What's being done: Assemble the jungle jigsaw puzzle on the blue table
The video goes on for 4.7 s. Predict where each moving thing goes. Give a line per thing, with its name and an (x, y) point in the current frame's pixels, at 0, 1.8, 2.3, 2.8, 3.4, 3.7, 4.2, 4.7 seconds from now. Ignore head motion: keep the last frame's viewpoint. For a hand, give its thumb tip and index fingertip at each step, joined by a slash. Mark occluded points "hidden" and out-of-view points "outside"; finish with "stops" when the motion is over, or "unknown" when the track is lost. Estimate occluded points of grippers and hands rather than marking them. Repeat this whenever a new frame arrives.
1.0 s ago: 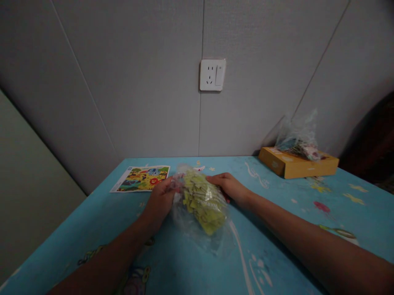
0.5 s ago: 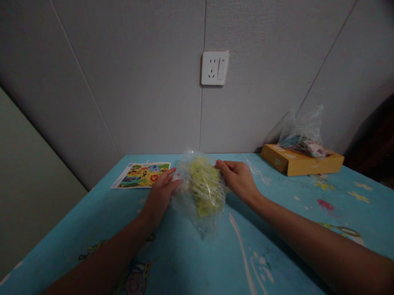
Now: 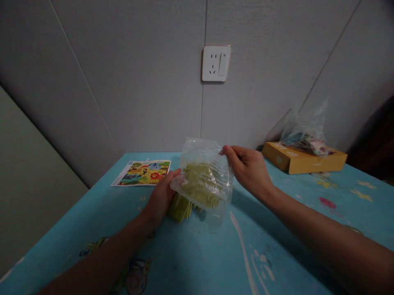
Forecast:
clear plastic bag: (204, 179) (200, 191) (189, 181) (200, 170) (228, 134) (252, 128) (246, 148) (245, 149)
pile of colorful jigsaw pieces: (198, 190) (195, 193) (190, 183) (194, 188) (198, 194) (202, 193) (202, 191) (202, 188)
left hand: (180, 173)/(185, 170) (193, 214)/(188, 169) unknown
right hand: (224, 147)/(225, 164) (206, 180)/(204, 179) (208, 182)/(209, 181) (222, 154)/(230, 151) (251, 127)/(260, 127) (262, 133)/(259, 132) (240, 164)/(237, 156) (235, 159)/(234, 152)

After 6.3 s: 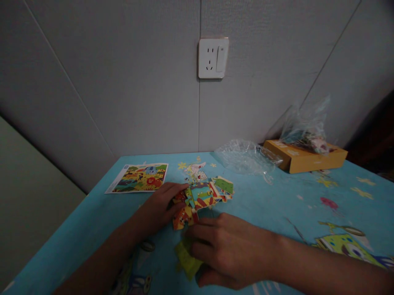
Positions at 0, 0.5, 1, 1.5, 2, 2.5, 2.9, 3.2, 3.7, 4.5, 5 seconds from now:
pile of colorful jigsaw pieces: (198, 199) (198, 198) (196, 200) (194, 198) (196, 202) (197, 209) (199, 209) (199, 209) (199, 209) (200, 211) (198, 214)
yellow jigsaw piece with green crocodile tail: (188, 256) (195, 269) (217, 249) stops
green treetop jigsaw piece: (224, 186) (224, 186) (224, 186) hidden hidden hidden hidden (250, 193) (249, 198) stops
left hand: (182, 202)/(190, 187) (182, 201)/(190, 188) (187, 207)/(190, 187) (180, 199)/(188, 183) (191, 217)/(195, 192) (195, 214)/(200, 203) (189, 205)/(193, 194) (185, 202)/(192, 194) (189, 218)/(196, 205) (188, 226)/(200, 206) (188, 226)/(200, 200)
right hand: (195, 286)/(198, 259) outside/(202, 268) (211, 210)/(214, 213) (204, 199)/(196, 180) (205, 197)/(200, 179) (204, 209)/(196, 183) (213, 191)/(207, 180) (217, 193)/(203, 187) (208, 210)/(199, 202) (217, 212)/(207, 210) (207, 237)/(199, 213)

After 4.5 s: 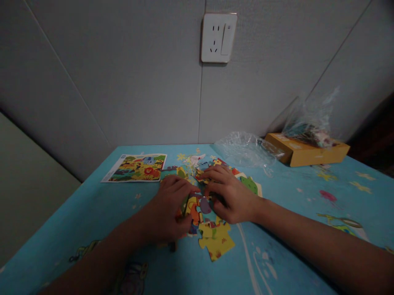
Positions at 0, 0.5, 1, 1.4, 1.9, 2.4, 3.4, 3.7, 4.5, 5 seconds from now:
pile of colorful jigsaw pieces: (199, 202) (197, 205) (195, 204) (195, 205) (197, 207) (200, 204) (198, 204) (199, 204) (194, 211) (191, 212)
left hand: (187, 215)/(200, 196) (187, 216)/(200, 190) (181, 206)/(194, 181) (186, 201)/(193, 190) (196, 218)/(191, 210) (199, 207)/(201, 206) (193, 192)/(195, 203) (190, 199)/(199, 199) (187, 198)/(190, 198) (182, 188)/(187, 178)
right hand: (217, 203)/(207, 200) (206, 227)/(199, 204) (206, 212)/(205, 202) (207, 233)/(204, 205) (205, 226)/(206, 205) (204, 192)/(208, 191) (212, 178)/(208, 181) (212, 176)/(206, 178) (205, 218)/(203, 217) (216, 271)/(196, 227)

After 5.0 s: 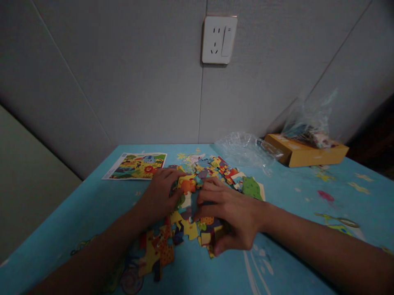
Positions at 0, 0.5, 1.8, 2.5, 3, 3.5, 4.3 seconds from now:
right hand: (213, 264)/(195, 223) (211, 254)/(205, 223) (215, 198)/(203, 187) (217, 195)/(205, 186) (214, 195)/(202, 181) (210, 196)/(201, 175) (196, 207)/(204, 187)

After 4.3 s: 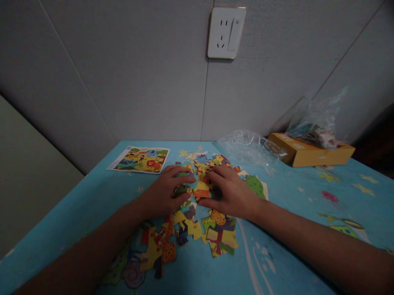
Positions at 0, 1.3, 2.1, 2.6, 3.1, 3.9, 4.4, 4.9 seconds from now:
pile of colorful jigsaw pieces: (194, 209) (194, 209) (192, 209) (192, 210) (194, 215) (197, 216) stops
left hand: (188, 194)/(196, 182) (179, 174)/(179, 168) (168, 167)/(168, 166) (173, 174)/(173, 173) (180, 181)/(183, 177) (191, 201)/(197, 183) (191, 198)/(194, 180) (188, 186)/(187, 168)
right hand: (199, 203)/(206, 185) (206, 201)/(199, 187) (217, 208)/(204, 200) (214, 207)/(204, 200) (214, 208)/(202, 201) (209, 184)/(207, 180) (211, 183)/(208, 168) (209, 180)/(208, 163)

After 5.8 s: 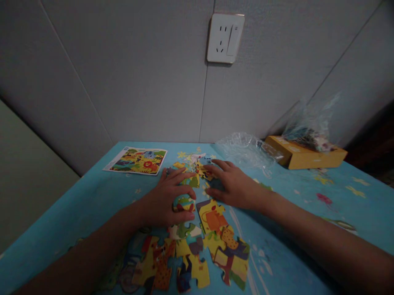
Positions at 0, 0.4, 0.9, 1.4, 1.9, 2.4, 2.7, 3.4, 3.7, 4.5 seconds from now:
pile of colorful jigsaw pieces: (197, 219) (197, 218) (196, 218) (197, 218) (197, 219) (197, 218) (197, 218) (197, 218) (195, 218) (200, 198)
left hand: (190, 216)/(193, 202) (189, 208)/(188, 201) (189, 197)/(191, 191) (192, 201)/(191, 187) (190, 196)/(192, 177) (188, 198)/(197, 178) (190, 206)/(198, 184) (187, 199)/(198, 186) (188, 199)/(198, 185) (177, 176)/(187, 177)
right hand: (213, 188)/(208, 173) (207, 177)/(211, 172) (218, 187)/(206, 173) (219, 201)/(200, 187) (215, 193)/(208, 197) (220, 169)/(209, 160) (220, 174)/(210, 169) (217, 190)/(207, 185) (209, 242)/(204, 226) (216, 285)/(204, 256)

